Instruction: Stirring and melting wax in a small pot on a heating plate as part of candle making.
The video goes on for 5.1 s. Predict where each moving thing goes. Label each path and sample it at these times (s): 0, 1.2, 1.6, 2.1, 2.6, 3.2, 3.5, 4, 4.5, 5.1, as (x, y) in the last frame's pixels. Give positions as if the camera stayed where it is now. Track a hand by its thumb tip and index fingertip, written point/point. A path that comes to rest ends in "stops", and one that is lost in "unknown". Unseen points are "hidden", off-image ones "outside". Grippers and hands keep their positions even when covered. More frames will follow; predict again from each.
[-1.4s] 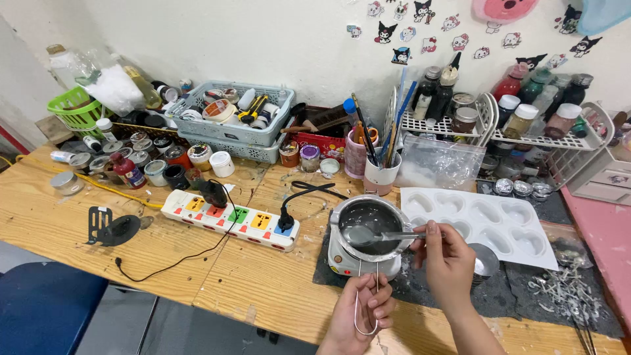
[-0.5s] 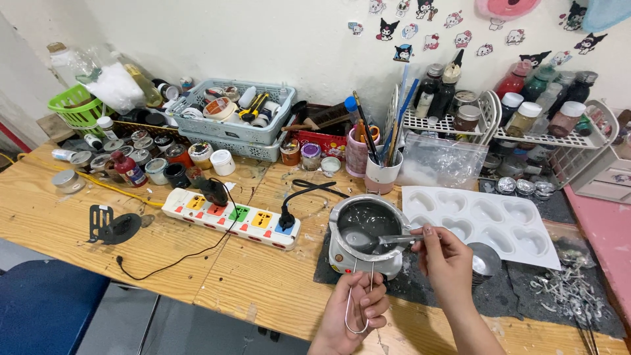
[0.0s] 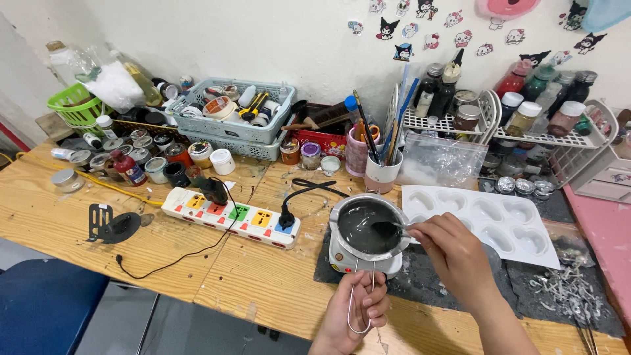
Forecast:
metal spoon: (398, 226) (398, 217) (396, 232) (388, 224) (399, 229) (392, 240) (395, 234) (395, 233) (384, 237) (401, 226)
right hand: (415, 234)/(412, 228) (436, 221)/(426, 218) (417, 228)/(408, 226) (437, 220)/(423, 218) (423, 227)/(416, 226) (436, 227)/(423, 231) (442, 223)/(429, 226) (415, 233)/(413, 231) (428, 226)/(413, 230) (412, 233)/(408, 225)

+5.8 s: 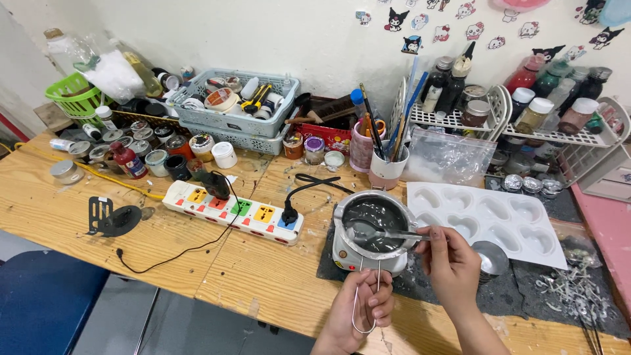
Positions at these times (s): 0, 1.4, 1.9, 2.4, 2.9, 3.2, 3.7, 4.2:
metal spoon: (388, 235) (409, 234) (394, 232) (392, 234) (408, 217) (407, 238) (391, 236) (408, 224)

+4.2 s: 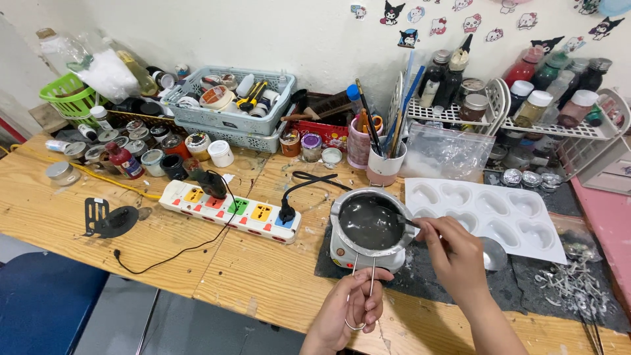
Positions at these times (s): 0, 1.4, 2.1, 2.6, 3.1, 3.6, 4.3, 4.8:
metal spoon: (406, 221) (405, 237) (406, 210) (405, 236) (391, 232) (388, 232) (396, 232) (396, 235)
right hand: (425, 227)/(416, 220) (426, 228)/(413, 232) (445, 219)/(434, 214) (427, 228)/(414, 231) (437, 223)/(422, 226) (434, 221)/(420, 223) (445, 218)/(430, 222) (448, 231)/(432, 231)

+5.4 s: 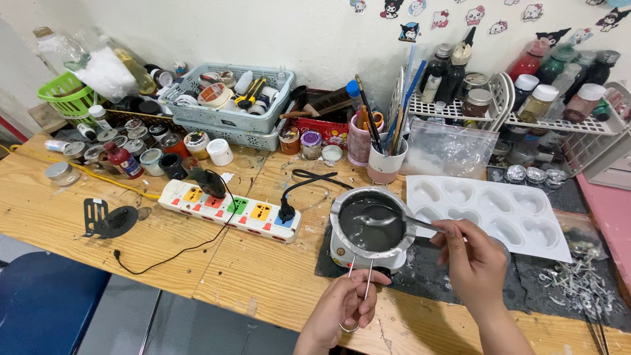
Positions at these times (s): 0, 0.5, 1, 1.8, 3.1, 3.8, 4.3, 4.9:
metal spoon: (404, 218) (402, 239) (393, 242) (397, 241) (402, 245) (410, 219) (394, 229) (408, 222)
right hand: (448, 228)/(437, 223) (420, 234)/(409, 235) (439, 242)/(424, 243) (416, 244)/(407, 238) (433, 243)/(417, 243) (441, 236)/(435, 228) (422, 230)/(410, 226) (430, 245)/(426, 234)

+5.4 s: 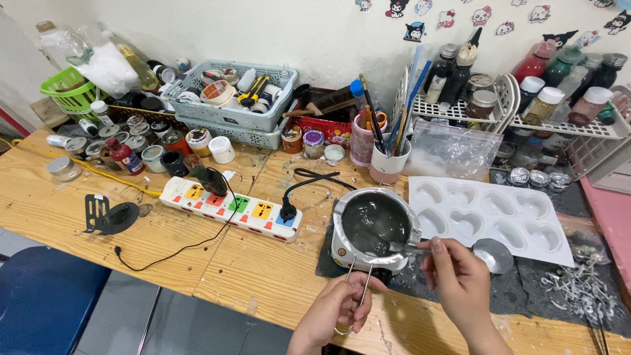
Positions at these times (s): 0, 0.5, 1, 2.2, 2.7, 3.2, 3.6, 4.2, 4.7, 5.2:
metal spoon: (404, 248) (398, 245) (400, 248) (403, 247) (401, 241) (391, 240) (397, 248) (400, 249) (405, 248) (406, 246)
right hand: (436, 246)/(420, 248) (451, 248)/(431, 248) (452, 259)/(436, 255) (458, 247)/(440, 247) (457, 249)/(439, 245) (437, 256)/(426, 249) (449, 250)/(433, 249) (453, 249)/(434, 250) (462, 245)/(441, 247) (465, 243)/(444, 246)

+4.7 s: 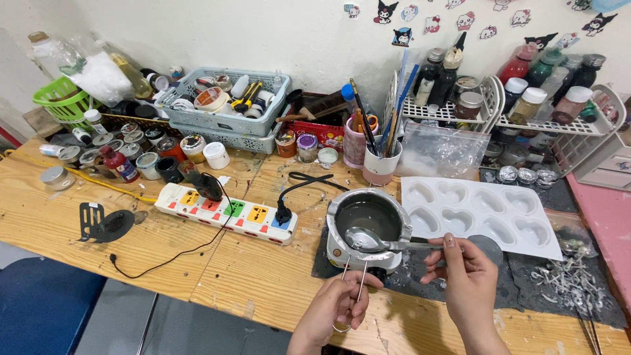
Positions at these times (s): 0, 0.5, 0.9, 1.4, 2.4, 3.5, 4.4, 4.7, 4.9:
metal spoon: (396, 245) (397, 243) (394, 241) (398, 240) (613, 278) (400, 233) (386, 238) stops
right hand: (450, 239)/(431, 242) (453, 238)/(434, 241) (452, 235)/(432, 239) (460, 235)/(440, 237) outside (416, 235)/(410, 232) (434, 243)/(417, 241) (429, 250)/(414, 246) (425, 253)/(412, 249)

